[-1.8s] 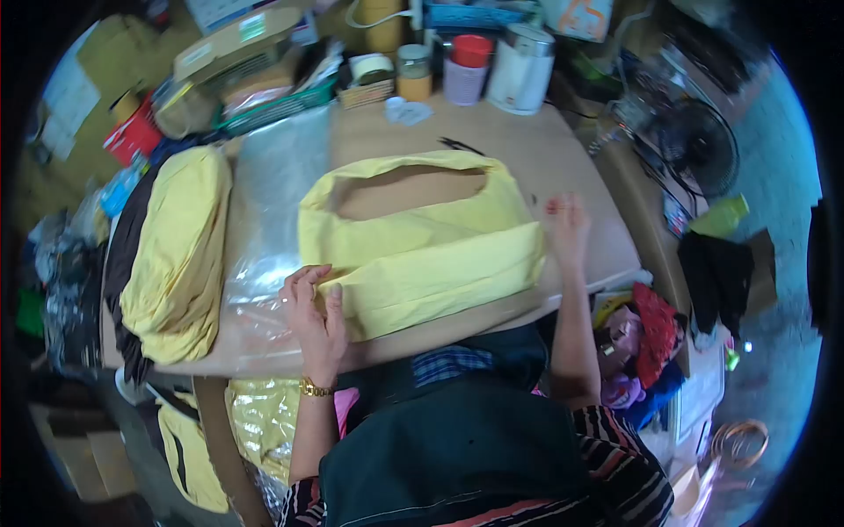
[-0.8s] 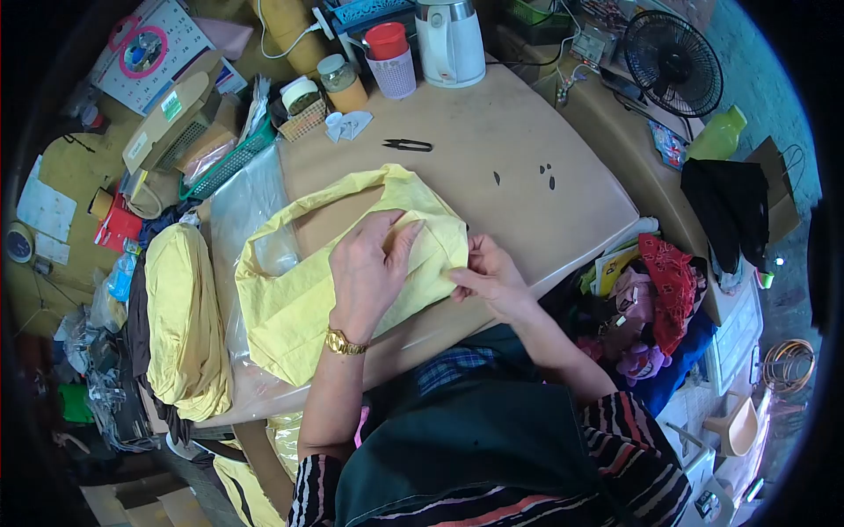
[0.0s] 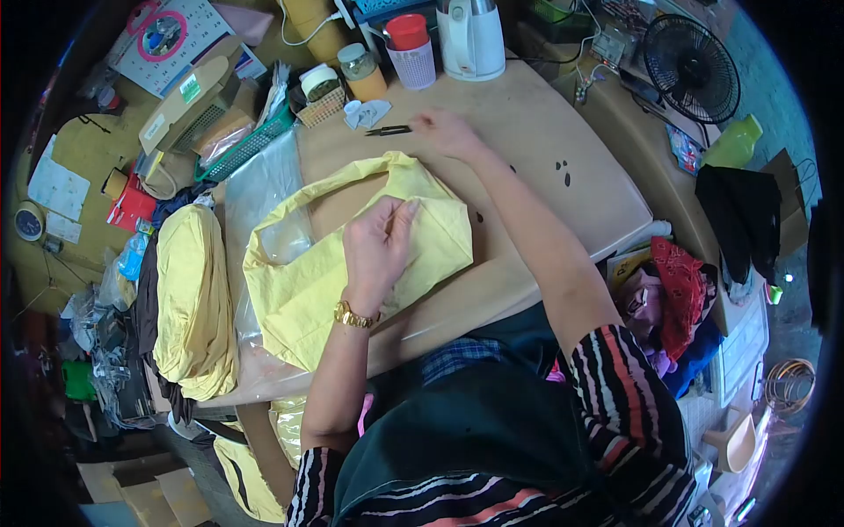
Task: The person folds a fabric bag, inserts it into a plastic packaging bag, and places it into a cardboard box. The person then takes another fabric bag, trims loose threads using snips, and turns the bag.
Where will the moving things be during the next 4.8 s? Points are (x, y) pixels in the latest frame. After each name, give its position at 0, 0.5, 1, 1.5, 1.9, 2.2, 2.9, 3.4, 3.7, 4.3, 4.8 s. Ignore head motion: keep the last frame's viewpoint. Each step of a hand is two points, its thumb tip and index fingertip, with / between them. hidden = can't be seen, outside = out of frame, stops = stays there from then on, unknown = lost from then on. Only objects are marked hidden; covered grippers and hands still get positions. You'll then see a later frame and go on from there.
yellow fabric shoulder bag: (346, 270) (401, 252) (412, 254) (420, 249) (413, 251) (413, 251) (408, 262) (395, 266) (412, 256) (397, 274) (397, 274)
left hand: (413, 205)/(403, 219) (475, 285)/(457, 234) (341, 322)/(328, 323) (338, 319)/(331, 324) (360, 307)/(340, 261) (392, 283)/(359, 247) (379, 305)/(342, 273) (461, 197)/(444, 191) (460, 149)/(445, 157) outside outside
right hand: (412, 122)/(418, 124) (498, 242)/(506, 188) (528, 231)/(534, 218) (546, 250)/(542, 247) (507, 230)/(505, 215) (444, 250)/(450, 202) (460, 263)/(476, 211) (444, 259)/(455, 211) (440, 256)/(456, 206) (441, 256)/(454, 208) (439, 258)/(451, 211)

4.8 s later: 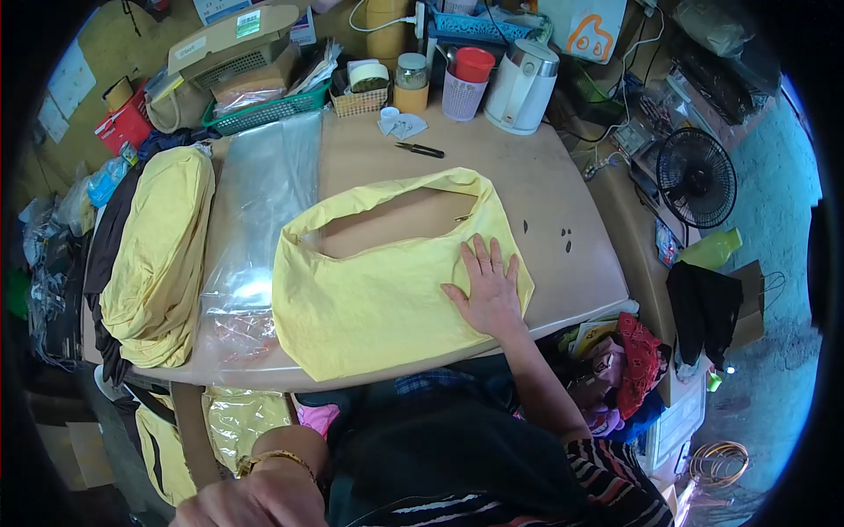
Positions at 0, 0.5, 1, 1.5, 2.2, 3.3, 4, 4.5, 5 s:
yellow fabric shoulder bag: (398, 290) (398, 290) (398, 290) (398, 290) (398, 290) (408, 287) (411, 293) (444, 277) (435, 280)

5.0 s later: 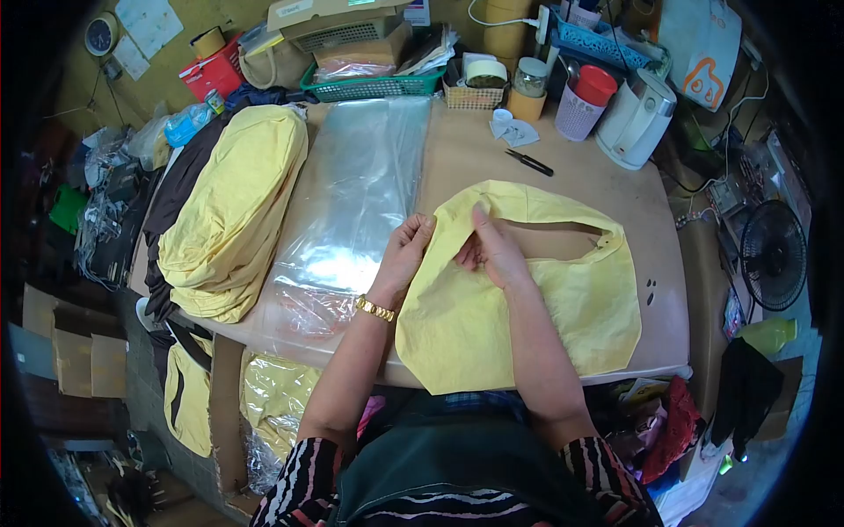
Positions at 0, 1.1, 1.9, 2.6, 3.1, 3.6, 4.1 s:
yellow fabric shoulder bag: (521, 303) (522, 306) (435, 237) (494, 287) (511, 302) (508, 291) (501, 328)
left hand: (431, 217)/(437, 234) (419, 211)/(443, 192) (510, 281)/(489, 289) (452, 275)/(467, 263) (432, 356)/(463, 306) (407, 352)/(414, 339) (456, 365)/(458, 316)
right hand: (465, 214)/(460, 225) (621, 236)/(616, 222) (524, 291)/(514, 298) (630, 258)/(642, 251) (592, 367)/(595, 357) (602, 348)/(605, 344) (559, 361)/(575, 317)

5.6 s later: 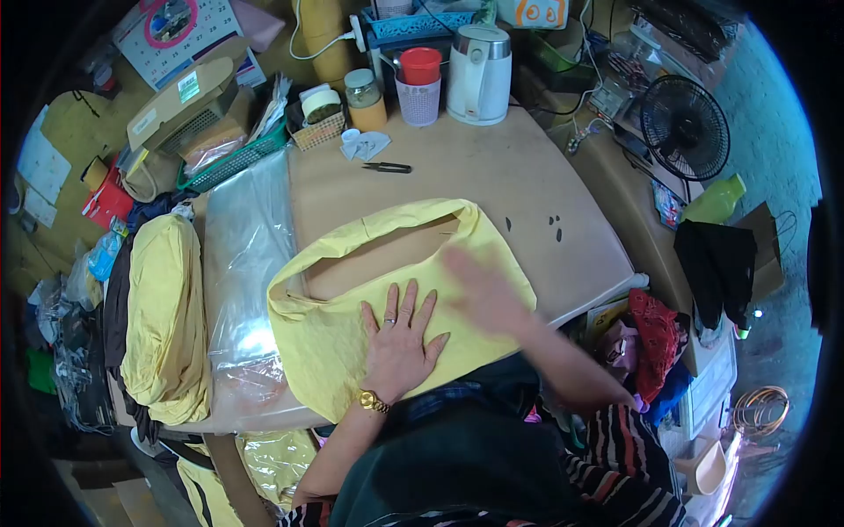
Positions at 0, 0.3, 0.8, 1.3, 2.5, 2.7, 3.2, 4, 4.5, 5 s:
clear plastic packaging bag: (248, 270) (248, 270) (248, 270) (248, 270) (248, 270) (248, 270) (248, 270) (248, 270) (253, 288) (242, 305)
left hand: (443, 337)/(431, 293) (447, 320)/(431, 292) (462, 213)/(450, 216) (460, 216)/(449, 220) (436, 380)/(414, 327) (441, 383)/(410, 327) (389, 328)/(374, 296) (260, 374)/(242, 343) (255, 401)/(250, 388) (255, 385)/(235, 363)
right hand: (445, 307)/(448, 257) (457, 312)/(469, 262) (453, 311)/(465, 262) (454, 312)/(463, 261) (428, 311)/(420, 281) (331, 349)/(320, 319) (442, 296)/(436, 259) (474, 276)/(478, 238) (252, 344)/(259, 335) (225, 341)/(217, 334)

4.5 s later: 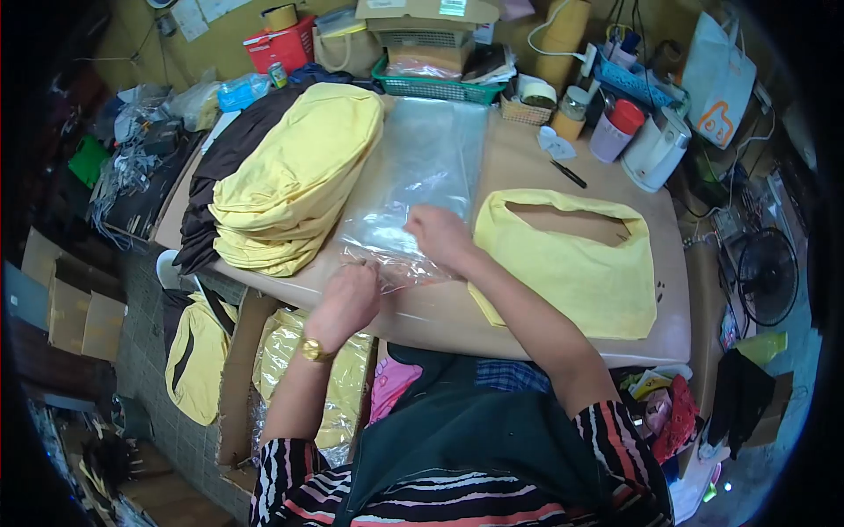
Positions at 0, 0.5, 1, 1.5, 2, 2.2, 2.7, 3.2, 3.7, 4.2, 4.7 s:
clear plastic packaging bag: (419, 194) (413, 199) (420, 202) (419, 194) (418, 190) (416, 194) (414, 196) (416, 196) (413, 197) (414, 205) (408, 207)
left hand: (375, 286)/(376, 272) (405, 268)/(399, 238) (409, 236)/(401, 204) (390, 215)/(380, 187) (390, 250)/(385, 206) (400, 249)/(391, 208) (384, 218)/(376, 217) (378, 216)/(376, 211) (368, 214)/(369, 205) (374, 236)/(367, 217) (380, 268)/(378, 255)
right hand: (404, 236)/(414, 232) (404, 214)/(403, 203) (391, 328)/(387, 321) (394, 270)/(394, 236) (397, 301)/(394, 278) (411, 325)/(412, 313) (376, 309)/(371, 297) (391, 260)/(396, 224) (380, 247)/(389, 209) (387, 220)/(399, 188) (381, 232)/(376, 204)

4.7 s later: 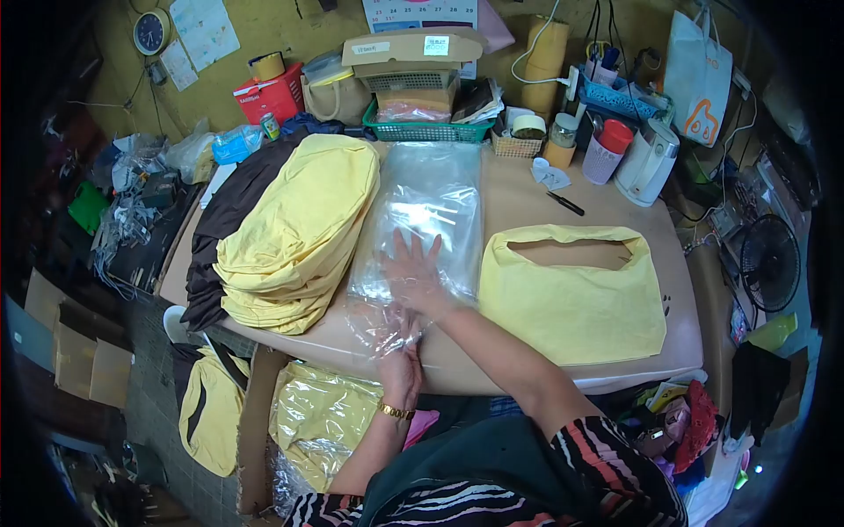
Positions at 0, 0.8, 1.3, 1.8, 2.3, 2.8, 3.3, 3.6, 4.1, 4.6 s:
clear plastic packaging bag: (411, 257) (310, 355) (283, 417) (486, 384) (554, 380) stops
left hand: (391, 322)/(387, 308) (158, 480)/(156, 469) (172, 474)/(187, 472) (513, 343)/(497, 324) (534, 372)/(535, 359) (509, 349)/(501, 357) (510, 351)/(503, 363) (518, 357)/(511, 364) (510, 347)/(508, 339) (522, 353)/(514, 358)
right hand: (388, 284)/(380, 257) (408, 289)/(391, 253) (376, 360)/(364, 326) (557, 341)/(551, 354) (524, 375)/(534, 335) (527, 354)/(532, 351) (530, 356)/(538, 358) (531, 365)/(541, 366) (532, 354)/(533, 355) (544, 347)/(539, 346)

